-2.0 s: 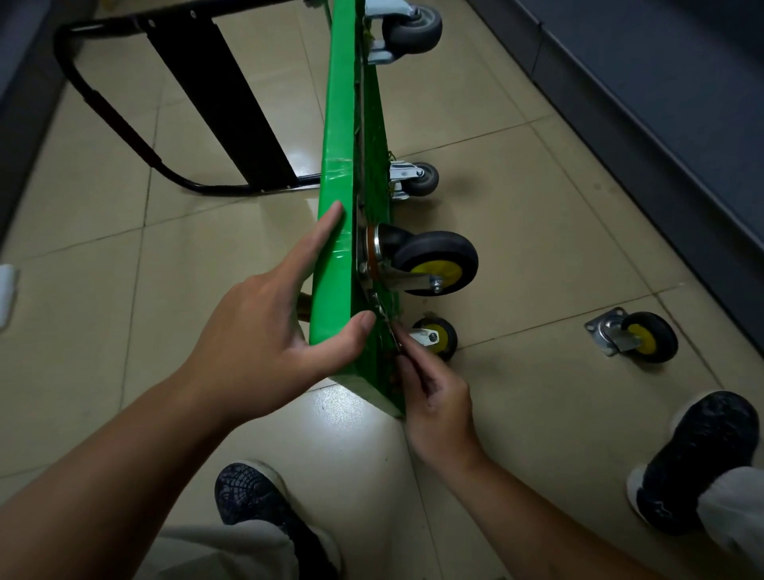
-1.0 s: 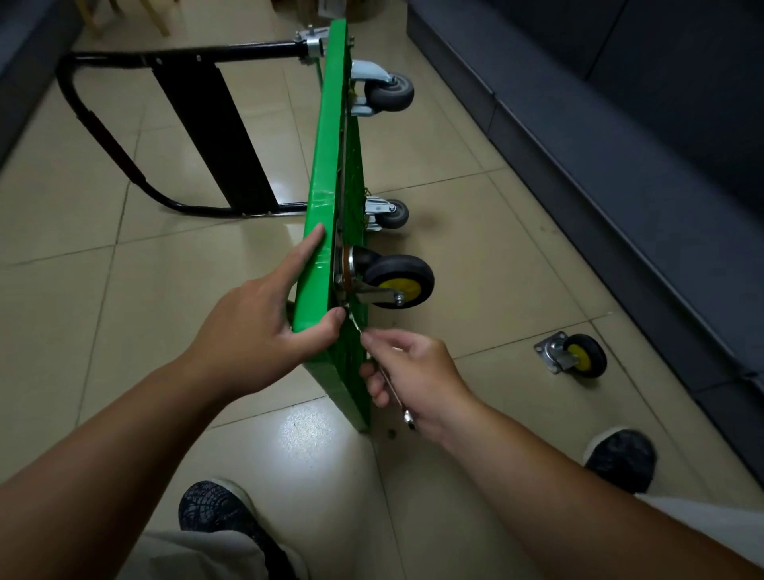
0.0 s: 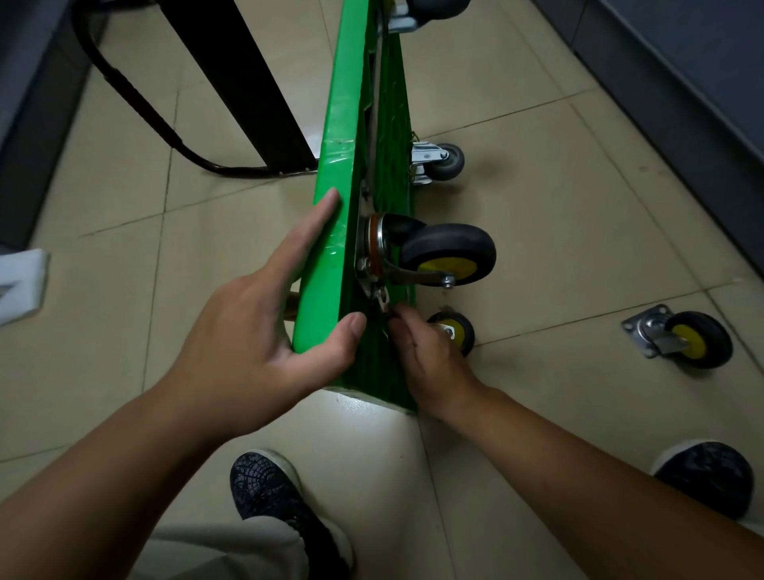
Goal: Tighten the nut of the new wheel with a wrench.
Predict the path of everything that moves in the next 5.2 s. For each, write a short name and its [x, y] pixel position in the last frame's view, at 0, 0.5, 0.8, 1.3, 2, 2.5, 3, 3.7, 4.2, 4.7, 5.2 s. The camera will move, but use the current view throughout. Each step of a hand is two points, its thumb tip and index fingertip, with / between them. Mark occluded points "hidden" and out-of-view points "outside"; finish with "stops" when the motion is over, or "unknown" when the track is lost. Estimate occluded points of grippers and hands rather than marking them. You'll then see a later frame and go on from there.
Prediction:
green platform cart: [362, 173] [350, 176] [349, 179] [362, 174] [369, 169] [356, 164] [358, 172] [370, 175] [355, 177] [344, 182] [346, 181]
silver open-end wrench: [406, 329] [405, 368] [418, 362] [418, 334] [404, 339] [410, 348] [430, 345] [412, 334] [402, 339] [395, 351] [477, 382]
right hand: [392, 318]/[378, 318] [385, 303]/[366, 357] [415, 342]/[410, 369] [398, 304]/[390, 308] [383, 312]/[381, 338] [389, 323]/[383, 341] [424, 357]/[415, 319] [406, 341]/[395, 307] [403, 343]/[390, 318] [389, 338]/[377, 323] [470, 387]/[471, 384]

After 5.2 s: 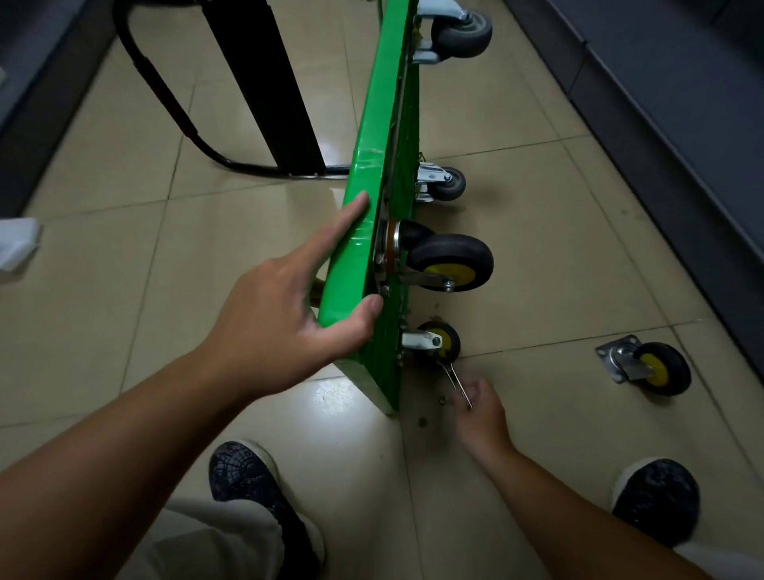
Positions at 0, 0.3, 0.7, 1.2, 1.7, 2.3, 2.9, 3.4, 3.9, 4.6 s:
green platform cart: [384, 182] [385, 186] [377, 183] [377, 184] [374, 179] [372, 171] [366, 170] [300, 167] [295, 160] [303, 164]
silver open-end wrench: [461, 389] [496, 414] [501, 419] [488, 412] stops
small steel nut: [442, 401] [442, 401] [442, 401] [442, 401] [443, 395] [440, 385] [448, 317] [316, 212] [302, 217] [300, 212]
left hand: [376, 304]/[362, 192] [376, 303]/[363, 194] [374, 302]/[361, 194] [373, 303]/[358, 197] [369, 304]/[350, 201] [377, 305]/[355, 188] [350, 330]/[337, 192] [242, 303]/[253, 181] [275, 250]/[276, 152] [275, 259]/[276, 151]
right hand: [454, 393]/[455, 389] [492, 425]/[492, 413] [508, 428]/[503, 430] [455, 414]/[455, 398] [453, 400]/[446, 394] [443, 390]/[444, 380] [446, 324]/[440, 306] [318, 230]/[319, 210] [313, 236]/[323, 211] [304, 231]/[315, 213]

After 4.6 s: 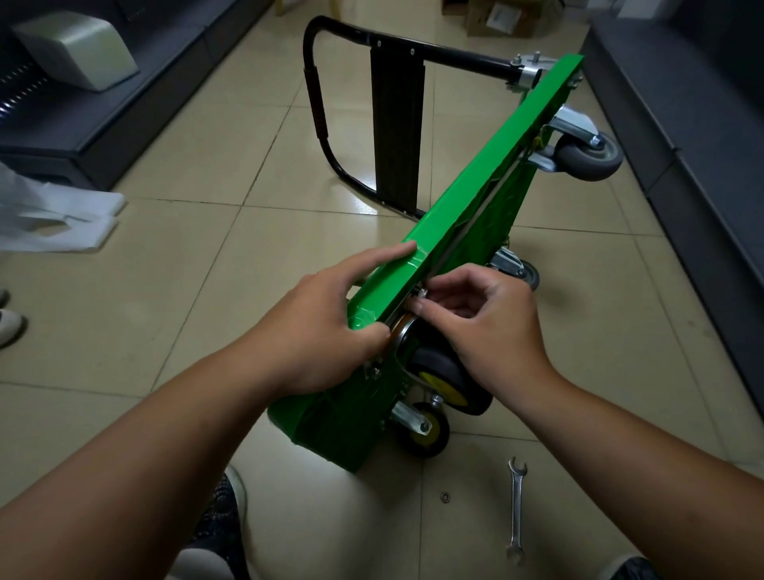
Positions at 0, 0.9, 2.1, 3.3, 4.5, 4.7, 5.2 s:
green platform cart: [439, 251] [438, 249] [438, 251] [463, 277] [460, 268] [450, 275] [434, 288]
silver open-end wrench: [516, 509] [516, 509] [516, 509] [516, 512] [517, 392] [526, 326] [444, 266]
small steel nut: [420, 292] [420, 286] [418, 288] [391, 290] stops
left hand: [384, 329]/[420, 236] [382, 329]/[418, 237] [384, 328]/[417, 236] [396, 334]/[432, 239] [384, 319]/[418, 236] [371, 321]/[407, 236] [353, 334]/[382, 246]
right hand: [413, 305]/[427, 290] [421, 298]/[428, 286] [417, 298]/[425, 290] [511, 467]/[532, 472] [536, 398]/[540, 391] [527, 344]/[532, 319] [444, 279]/[443, 255]

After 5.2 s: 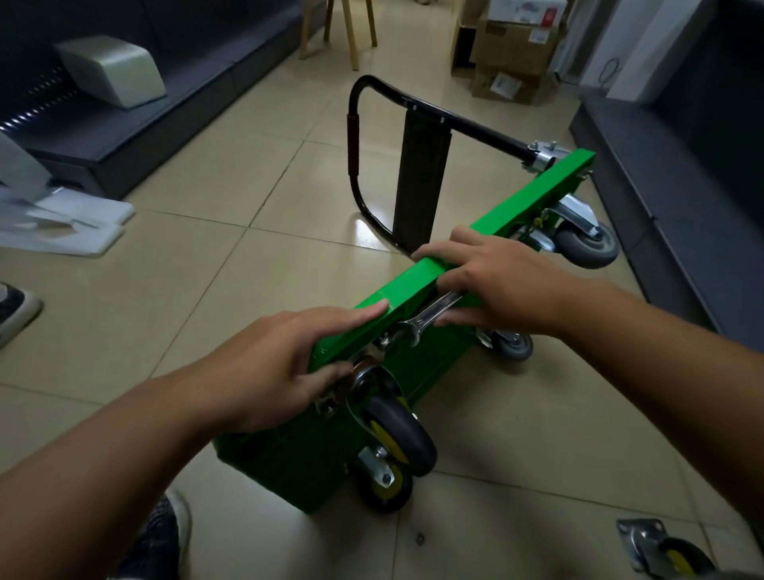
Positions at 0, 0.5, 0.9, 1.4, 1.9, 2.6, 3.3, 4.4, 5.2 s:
green platform cart: [430, 329] [442, 341] [473, 339] [476, 337] [467, 338] [469, 337] [464, 338] [461, 346] [459, 348]
silver open-end wrench: [439, 309] [441, 316] [457, 322] [457, 334] [440, 326] [431, 316] [411, 387] [435, 321] [451, 386]
small steel nut: [383, 341] [383, 341] [383, 341] [383, 341] [383, 341] [380, 317] stops
left hand: [354, 365]/[388, 289] [334, 355]/[379, 291] [339, 308]/[380, 256] [351, 315]/[374, 252] [364, 312]/[377, 251] [370, 313]/[379, 247] [366, 310]/[382, 245] [358, 300]/[375, 247] [357, 301]/[375, 247]
right hand: [438, 321]/[439, 299] [433, 335]/[452, 313] [458, 345]/[482, 331] [448, 346]/[462, 351] [440, 326]/[444, 331] [421, 315]/[457, 329] [415, 385]/[408, 397] [434, 316]/[443, 321] [439, 387]/[434, 384]

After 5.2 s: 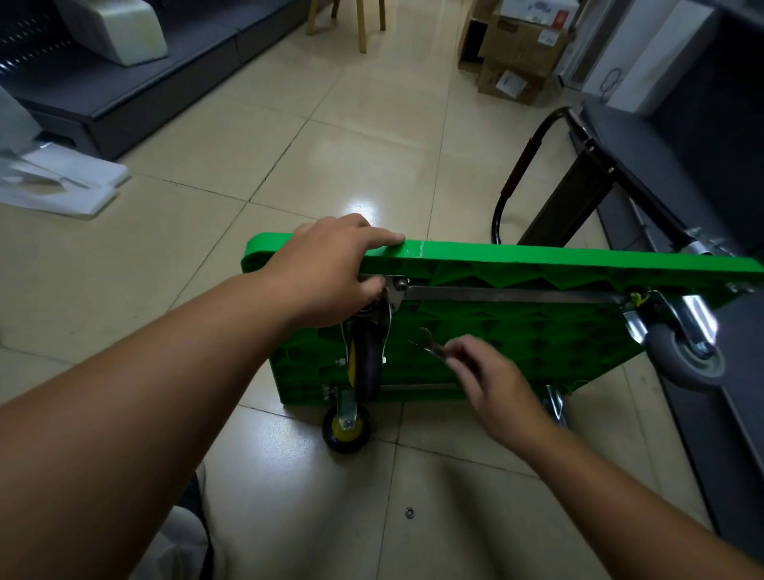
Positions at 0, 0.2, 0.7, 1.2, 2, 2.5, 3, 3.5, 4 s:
silver open-end wrench: [463, 361] [475, 307] [463, 272] [405, 323] [462, 273] [455, 304] [450, 294] [397, 320] [468, 292]
left hand: [385, 271]/[405, 221] [385, 273]/[406, 221] [383, 271]/[405, 220] [382, 273]/[405, 221] [381, 275]/[406, 221] [380, 273]/[405, 221] [379, 273]/[404, 221] [375, 272]/[403, 221] [356, 281]/[395, 225]
right hand: [450, 363]/[445, 360] [471, 308]/[465, 294] [455, 266]/[450, 261] [406, 316]/[410, 319] [459, 282]/[448, 261] [445, 303]/[460, 311] [440, 291]/[455, 299] [402, 316]/[385, 337] [468, 293]/[462, 280]

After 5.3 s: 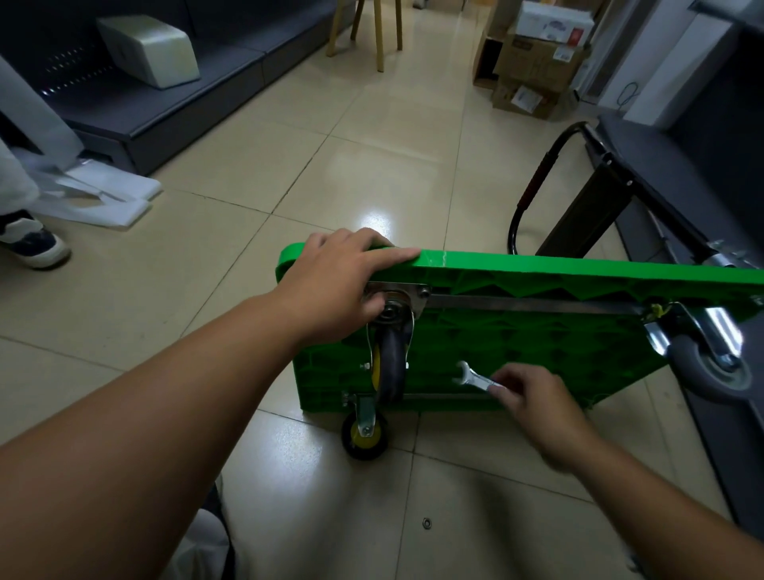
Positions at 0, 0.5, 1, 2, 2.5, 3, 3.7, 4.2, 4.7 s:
silver open-end wrench: [501, 390] [479, 275] [470, 317] [486, 285] [481, 302] [432, 324] [493, 285] [483, 286] [429, 334]
right hand: [489, 385]/[489, 382] [470, 288]/[469, 274] [449, 317]/[456, 320] [470, 281]/[480, 281] [461, 302]/[476, 302] [429, 321]/[433, 326] [474, 281]/[476, 274] [472, 286]/[497, 281] [426, 330]/[425, 347]

